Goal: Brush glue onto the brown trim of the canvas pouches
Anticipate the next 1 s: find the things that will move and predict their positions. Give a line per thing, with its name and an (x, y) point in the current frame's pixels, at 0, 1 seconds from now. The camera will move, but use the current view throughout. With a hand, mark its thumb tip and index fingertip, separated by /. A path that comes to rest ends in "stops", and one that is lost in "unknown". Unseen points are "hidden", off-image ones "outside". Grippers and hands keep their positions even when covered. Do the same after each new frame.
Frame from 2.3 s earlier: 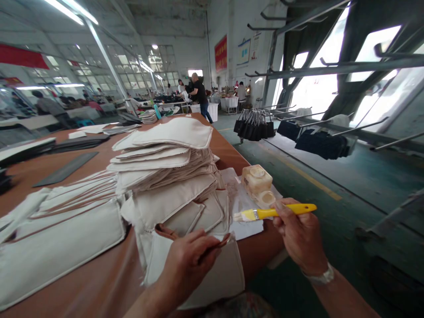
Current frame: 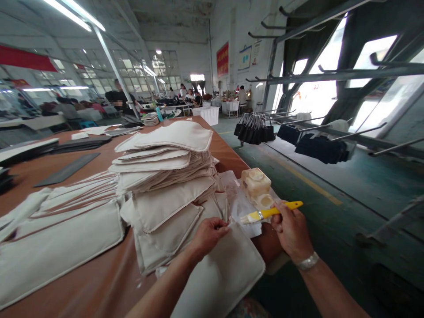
canvas pouch with brown trim: (219, 274) (205, 281)
left hand: (230, 228)/(227, 235) (233, 250)/(234, 256)

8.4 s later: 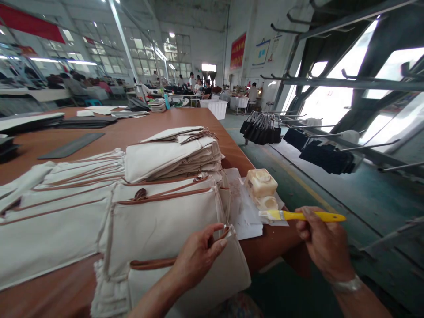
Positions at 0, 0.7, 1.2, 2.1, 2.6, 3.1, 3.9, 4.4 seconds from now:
yellow glue brush: (301, 216) (286, 228) (275, 241) (298, 258) (305, 227) (309, 210) (293, 218) (279, 236)
canvas pouch with brown trim: (189, 278) (194, 285) (168, 301) (176, 299) (195, 298) (194, 265) (190, 274) (191, 281)
left hand: (225, 241)/(226, 234) (230, 248)/(232, 258) (231, 278)/(233, 269) (233, 274)/(227, 276) (214, 154)/(215, 217) (210, 225)/(204, 229) (228, 235)/(227, 239) (232, 245)/(232, 246)
right hand: (305, 210)/(298, 213) (284, 217)/(277, 223) (282, 224)/(275, 234) (303, 236)/(297, 248) unknown

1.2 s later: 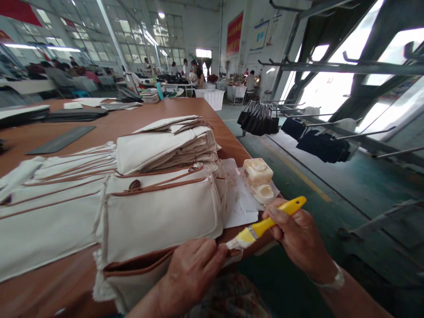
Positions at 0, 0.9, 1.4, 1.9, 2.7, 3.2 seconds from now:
yellow glue brush: (267, 224) (289, 239) (298, 211) (303, 196) (287, 204) (272, 220)
canvas pouch with brown trim: (166, 283) (173, 281) (183, 279) (191, 250) (187, 258) (188, 264)
left hand: (224, 260)/(227, 252) (227, 256)/(221, 259) (195, 132)/(204, 202) (205, 212)/(200, 217) (223, 221)/(222, 226) (227, 230)/(227, 231)
right hand: (274, 208)/(268, 219) (294, 219)/(289, 230) unknown

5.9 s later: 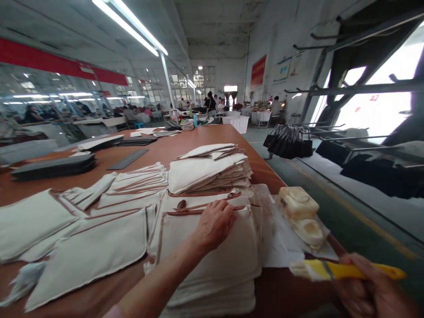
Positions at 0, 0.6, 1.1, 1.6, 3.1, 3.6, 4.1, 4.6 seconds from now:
yellow glue brush: (348, 270) (321, 240) (309, 244) (313, 249) outside (381, 257) (347, 237) (326, 224)
canvas pouch with brown trim: (209, 243) (216, 270) (224, 281) (211, 283) (224, 273) (227, 272) (222, 266) (222, 267)
left hand: (233, 217)/(232, 215) (250, 233)/(250, 235) (257, 247)/(258, 251) (267, 276)/(263, 277) (214, 215)/(210, 216) (244, 243)/(241, 248) (236, 234)/(237, 235) (240, 235)/(240, 234)
right hand: (353, 257)/(353, 276) (326, 231)/(320, 240) (315, 231)/(305, 238) (322, 238)/(313, 248) outside unknown

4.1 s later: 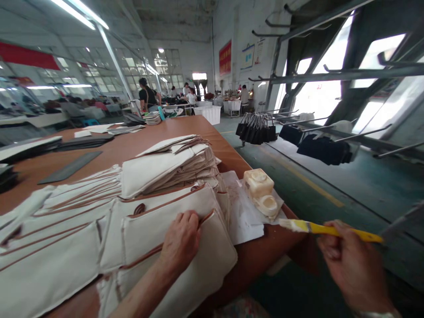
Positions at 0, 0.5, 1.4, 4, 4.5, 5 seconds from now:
yellow glue brush: (290, 207) (277, 199) (290, 218) hidden hidden (300, 246)
canvas pouch with brown trim: (182, 265) (185, 264) (184, 287) outside stops
canvas pouch with brown trim: (162, 221) (162, 221) (162, 221) (162, 221) (175, 231) (173, 242)
left hand: (198, 228)/(199, 229) (204, 227)/(204, 227) (208, 243)/(212, 247) (87, 207)/(99, 205) (195, 198)/(191, 196) (191, 216)/(185, 221)

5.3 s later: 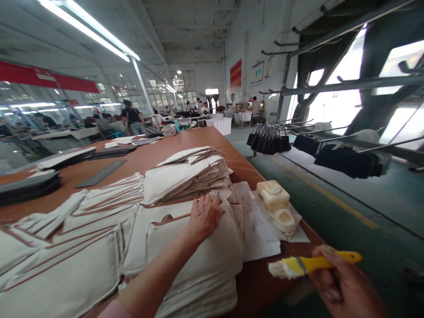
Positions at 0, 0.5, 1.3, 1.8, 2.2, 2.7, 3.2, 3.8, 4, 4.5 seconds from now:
yellow glue brush: (315, 263) (285, 225) (283, 229) (287, 240) (300, 252) (372, 250) (303, 253) (276, 237) (262, 225) (247, 215)
canvas pouch with brown trim: (193, 247) (203, 277) (211, 293) (205, 301) (206, 306) (153, 312) (178, 278) (178, 284) (176, 284) (182, 294)
left hand: (222, 212)/(218, 207) (226, 235)/(227, 239) (237, 263)/(236, 266) (237, 279)/(233, 283) (239, 278)/(230, 280) (149, 177)/(164, 211) (191, 234)/(190, 230) (198, 238)/(197, 232) (205, 235)/(204, 234) (214, 250)/(211, 253)
right hand: (322, 249)/(319, 259) (290, 214)/(290, 223) (283, 218)/(279, 225) (287, 221)/(286, 233) (305, 229)/(306, 243) (382, 234)/(388, 250) (308, 237)/(309, 249) (281, 226)/(282, 234) (263, 219)/(268, 225) (245, 207)/(247, 214)

